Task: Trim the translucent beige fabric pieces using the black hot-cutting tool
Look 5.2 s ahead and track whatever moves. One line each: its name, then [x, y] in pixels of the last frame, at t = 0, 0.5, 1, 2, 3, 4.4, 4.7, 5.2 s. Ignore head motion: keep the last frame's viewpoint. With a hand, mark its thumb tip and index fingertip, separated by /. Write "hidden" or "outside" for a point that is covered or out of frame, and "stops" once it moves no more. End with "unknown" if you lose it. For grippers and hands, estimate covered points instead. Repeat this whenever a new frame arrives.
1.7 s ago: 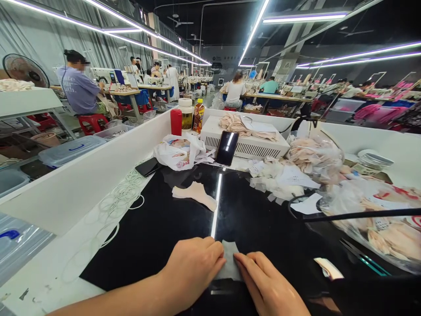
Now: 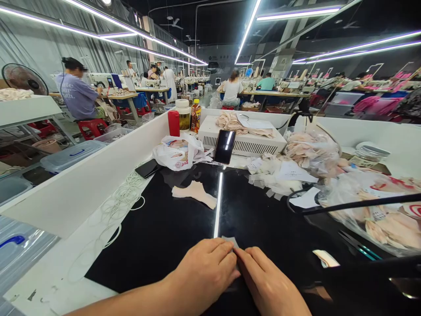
translucent fabric piece: [233, 248] [245, 268] [250, 279] [248, 279] [245, 277] [246, 276] [247, 271] [224, 263]
black hot-cutting tool: [382, 288] [382, 288] [394, 256] [319, 221] [300, 216] outside outside outside
left hand: [243, 273]/[238, 259] [253, 294]/[237, 267] [255, 311]/[239, 276] [252, 306]/[237, 277] [254, 303]/[237, 277] [234, 281]/[240, 278] [257, 297]/[254, 308] [268, 299]/[264, 311]

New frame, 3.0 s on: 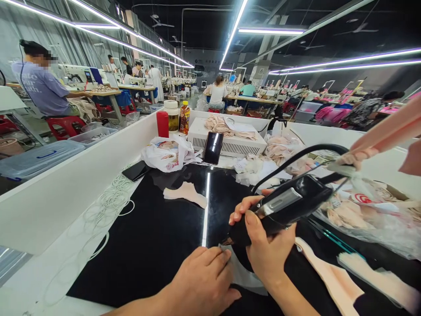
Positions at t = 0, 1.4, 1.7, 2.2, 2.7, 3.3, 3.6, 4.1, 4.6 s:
translucent fabric piece: [237, 270] [237, 269] [239, 264] [217, 260] [199, 269] [213, 255] stops
black hot-cutting tool: [283, 209] [401, 272] [393, 267] [387, 264] [382, 263] [383, 264] [388, 262] [382, 262] [381, 265]
left hand: [245, 293]/[230, 272] [227, 275]/[232, 272] [248, 287]/[245, 298] [257, 287]/[254, 299] [261, 278]/[255, 284] [258, 282]/[253, 288] [256, 283]/[249, 291] [259, 286]/[253, 293] [259, 285]/[254, 291]
right hand: [244, 206]/[264, 196] [330, 266]/[347, 244] [328, 261]/[348, 241] [326, 261]/[344, 241] [319, 257]/[341, 241] [321, 258]/[340, 239] [327, 258]/[347, 241] [324, 258]/[342, 239] [322, 257]/[342, 240]

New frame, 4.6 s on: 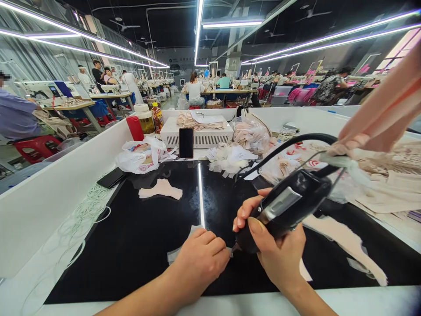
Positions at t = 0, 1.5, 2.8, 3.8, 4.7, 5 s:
translucent fabric piece: [190, 237] [185, 257] [180, 257] [180, 261] [174, 264] [189, 252]
black hot-cutting tool: [284, 207] [207, 201] [213, 214] [199, 209] [196, 217] [223, 194]
left hand: [227, 253]/[224, 259] [177, 265]/[175, 259] [170, 267]/[176, 259] [173, 281]/[176, 267] [166, 272]/[173, 265] [171, 256]/[177, 250]
right hand: [246, 212]/[261, 196] [173, 219]/[196, 186] [178, 230]/[199, 198] [167, 223]/[187, 195] [166, 230]/[186, 199] [193, 201]/[217, 178]

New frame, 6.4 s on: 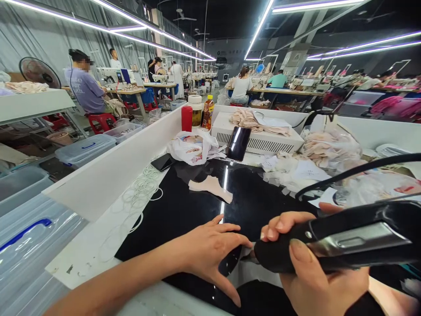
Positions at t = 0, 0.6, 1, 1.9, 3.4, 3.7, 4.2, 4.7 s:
translucent fabric piece: [250, 270] [241, 269] [238, 267] [239, 257] [242, 261] [241, 263] [245, 259] [255, 271]
black hot-cutting tool: [349, 239] [366, 256] [364, 264] [393, 244] [390, 276] [400, 300] [411, 302] outside
left hand: [245, 309]/[257, 247] outside/[257, 248] outside/[260, 252] [222, 230]/[227, 226] [249, 315]/[257, 255] [249, 315]/[255, 258] [244, 275]/[249, 254] [243, 273]/[250, 274]
right hand: [288, 231]/[318, 209] [287, 249]/[317, 220] [282, 252]/[313, 225] [311, 232]/[356, 212] [306, 258]/[340, 227] [321, 278]/[352, 244] [326, 275]/[368, 247] [338, 243]/[397, 227]

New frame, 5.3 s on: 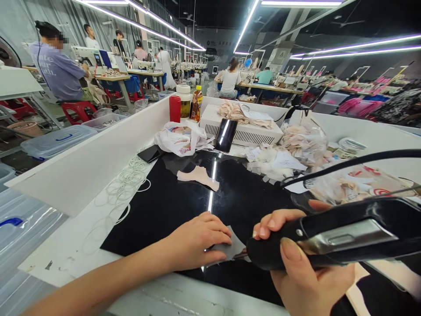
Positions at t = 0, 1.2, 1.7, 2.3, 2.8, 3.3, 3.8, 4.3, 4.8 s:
translucent fabric piece: [230, 247] [231, 241] [230, 241] [233, 243] [234, 243] [228, 244] [225, 242] [220, 241] [216, 240]
black hot-cutting tool: [342, 234] [335, 233] [334, 237] [363, 227] [383, 227] [382, 224] [372, 195] [366, 210] [366, 210]
left hand: [227, 259]/[236, 250] [225, 276]/[237, 253] [224, 278]/[233, 254] [229, 282]/[241, 254] [228, 283]/[240, 254] [222, 238]/[229, 224] [216, 229]/[219, 235] [217, 226]/[219, 230] [217, 227]/[222, 222]
right hand: [278, 229]/[308, 205] [275, 227]/[304, 203] [273, 234]/[301, 206] [292, 217]/[332, 200] [311, 215]/[359, 201] [308, 212]/[349, 204] [346, 210]/[401, 195] [233, 229]/[228, 211] [226, 231]/[222, 224]

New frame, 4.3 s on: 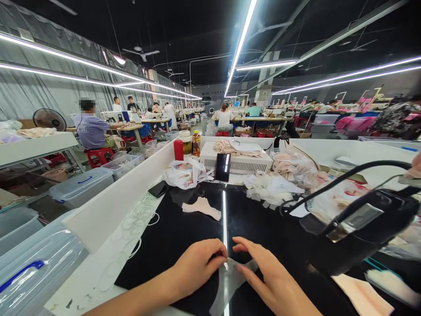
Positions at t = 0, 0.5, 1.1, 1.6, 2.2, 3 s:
translucent fabric piece: [230, 276] [225, 276] [222, 253] [204, 206] [205, 207] [209, 206]
left hand: [224, 259]/[227, 263] [224, 259]/[229, 254] [224, 251]/[219, 250] [200, 206]/[199, 202] [201, 205]/[201, 208] [204, 205]/[204, 205]
right hand: [241, 263]/[234, 241] [235, 266]/[230, 258] [232, 254]/[229, 255] [212, 211]/[210, 216] [212, 209]/[211, 216] outside

